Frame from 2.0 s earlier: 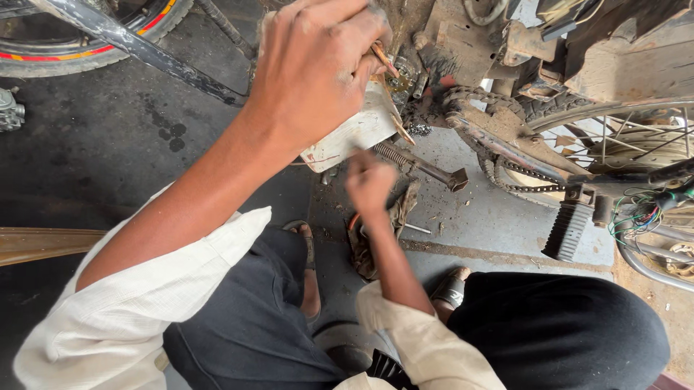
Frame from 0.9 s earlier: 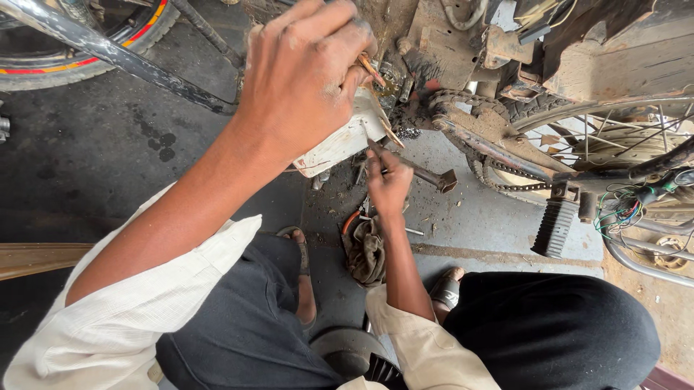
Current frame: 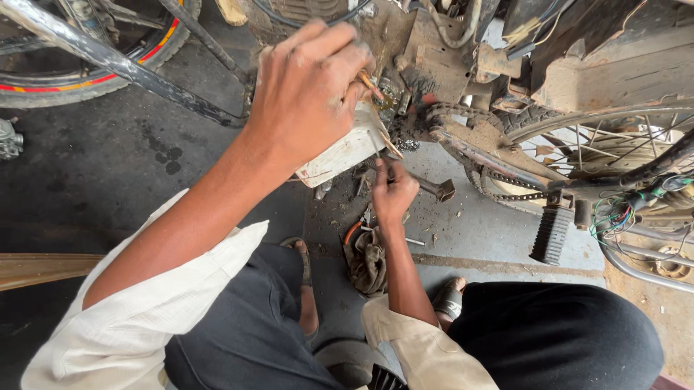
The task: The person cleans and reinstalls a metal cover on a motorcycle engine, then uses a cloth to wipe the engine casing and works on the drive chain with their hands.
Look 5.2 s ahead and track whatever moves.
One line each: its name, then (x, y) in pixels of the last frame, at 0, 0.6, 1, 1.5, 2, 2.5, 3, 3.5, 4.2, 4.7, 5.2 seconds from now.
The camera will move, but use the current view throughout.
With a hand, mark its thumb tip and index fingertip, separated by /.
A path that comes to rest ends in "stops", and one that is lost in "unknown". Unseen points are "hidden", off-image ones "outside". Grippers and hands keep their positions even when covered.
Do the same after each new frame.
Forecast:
silver metal engine cover: (339, 145) (342, 138) (339, 142) (340, 142) (340, 138) (340, 136) (346, 141) (353, 145) (379, 134) (376, 122) (326, 143)
thin L-shaped metal key: (376, 149) (376, 139) (375, 132) (371, 129) (367, 126) hidden hidden hidden (372, 142) (365, 143) (358, 144)
left hand: (353, 80)/(359, 54) (353, 81)/(356, 61) (353, 82)/(358, 60) (355, 80)/(359, 58) (348, 82)/(351, 58) (350, 77)/(350, 56) (355, 80)/(357, 63) (353, 82)/(357, 58) (364, 95)/(370, 69) (378, 99)/(381, 73) (336, 87)/(333, 65)
right hand: (376, 159)/(373, 158) (381, 157)/(380, 154) (375, 150)/(368, 164) (358, 149)/(351, 159) (376, 145)/(372, 158) (360, 150)/(363, 161) (363, 153)/(363, 160) (343, 159)/(344, 163) (376, 153)/(366, 162) (365, 154)/(359, 151) (359, 159)/(358, 148)

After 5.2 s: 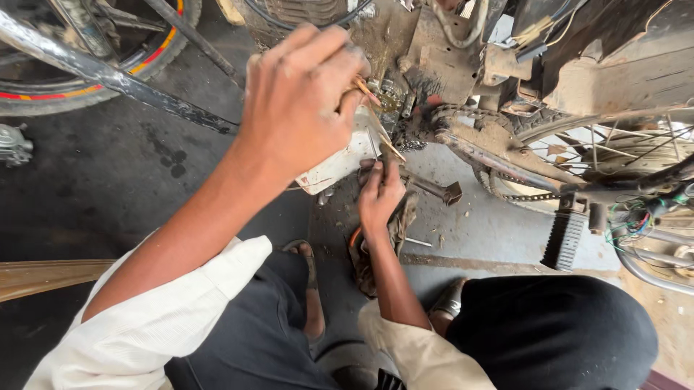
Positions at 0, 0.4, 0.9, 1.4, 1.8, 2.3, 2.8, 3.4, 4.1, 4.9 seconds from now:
silver metal engine cover: (345, 152) (340, 156) (329, 156) (323, 152) (323, 156) (329, 161) (344, 165) (344, 163) (343, 159) (358, 152)
thin L-shaped metal key: (374, 149) (359, 159) (330, 175) (280, 205) (280, 212) (296, 212) (299, 216) (367, 189) (372, 194) (413, 238)
left hand: (354, 97)/(353, 75) (359, 96)/(356, 69) (366, 99)/(362, 67) (373, 87)/(365, 74) (362, 83)/(364, 60) (367, 82)/(368, 69) (372, 98)/(364, 87) (386, 108)/(371, 83) (381, 99)/(355, 61) (369, 120)/(365, 76)
right hand: (375, 164)/(374, 153) (371, 168)/(368, 155) (344, 170)/(340, 158) (299, 174)/(296, 161) (300, 187)/(295, 174) (309, 190)/(305, 182) (306, 202)/(303, 195) (355, 176)/(353, 166) (393, 192)/(385, 185) (410, 226)/(408, 219)

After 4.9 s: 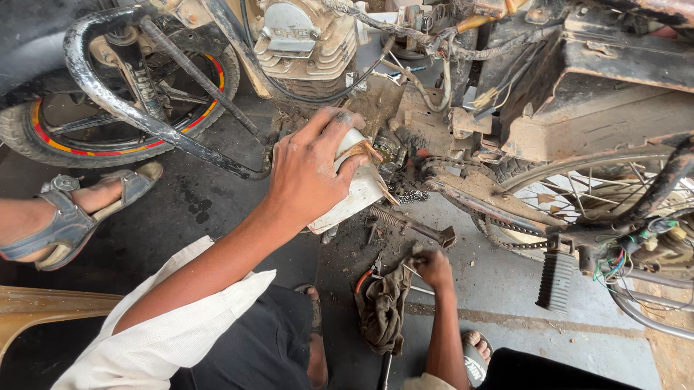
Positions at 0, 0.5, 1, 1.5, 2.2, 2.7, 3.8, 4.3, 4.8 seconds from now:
silver metal engine cover: (352, 186) (357, 186) (363, 182) (356, 184) (357, 199) (355, 201) (345, 205) stops
left hand: (361, 160)/(357, 125) (357, 156)/(362, 125) (362, 170)/(372, 141) (341, 186)/(359, 146) (339, 213)/(362, 169) (345, 211)/(364, 177) (350, 232)/(355, 207) (341, 222)/(358, 201) (340, 225)/(361, 200)
right hand: (414, 260)/(411, 253) (404, 243)/(398, 244) (367, 195)/(366, 143) (391, 185)/(381, 177) (394, 193)/(370, 170) (387, 188)/(377, 160) (389, 194)/(379, 159) (390, 201)/(372, 167) (386, 202)/(370, 168)

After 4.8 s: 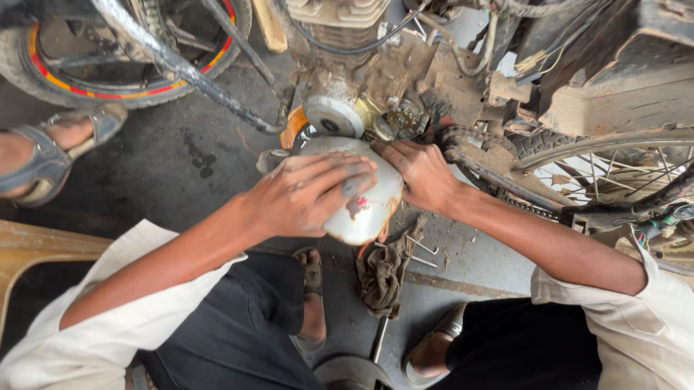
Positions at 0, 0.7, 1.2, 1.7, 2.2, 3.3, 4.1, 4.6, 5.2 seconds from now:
silver metal engine cover: (349, 186) (354, 185) (354, 180) (369, 165) (481, 216) (323, 187) (334, 243) (342, 262) (363, 249)
left hand: (342, 203)/(368, 177) (341, 202)/(368, 173) (343, 193)/(364, 157) (344, 174)/(370, 129) (457, 220)/(498, 183) (287, 183)/(292, 177) (332, 263)/(332, 249) (361, 244)/(384, 226) (413, 211)/(411, 126)
right hand: (391, 180)/(377, 142) (379, 180)/(369, 140) (389, 166)/(380, 132) (409, 174)/(391, 148) (487, 244)/(490, 195) (420, 196)/(411, 144) (401, 207)/(394, 178) (394, 266)/(361, 195) (406, 270)/(370, 177)

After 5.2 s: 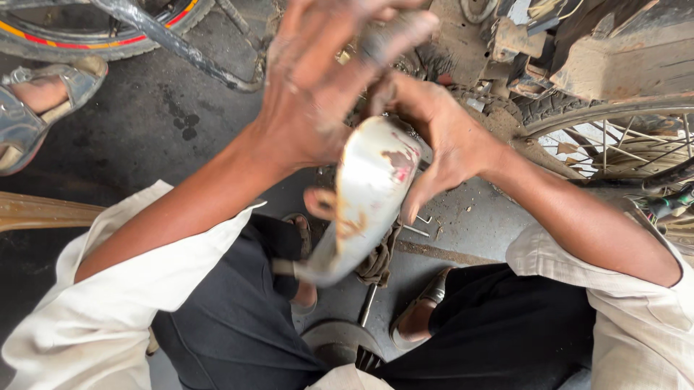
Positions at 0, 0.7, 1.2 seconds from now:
silver metal engine cover: (363, 195) (378, 89) (359, 111)
left hand: (420, 149)/(428, 37) (361, 82)/(351, 23) (358, 64)/(349, 35)
right hand: (408, 218)/(373, 115) (448, 42)/(443, 16) (406, 84)/(423, 61)

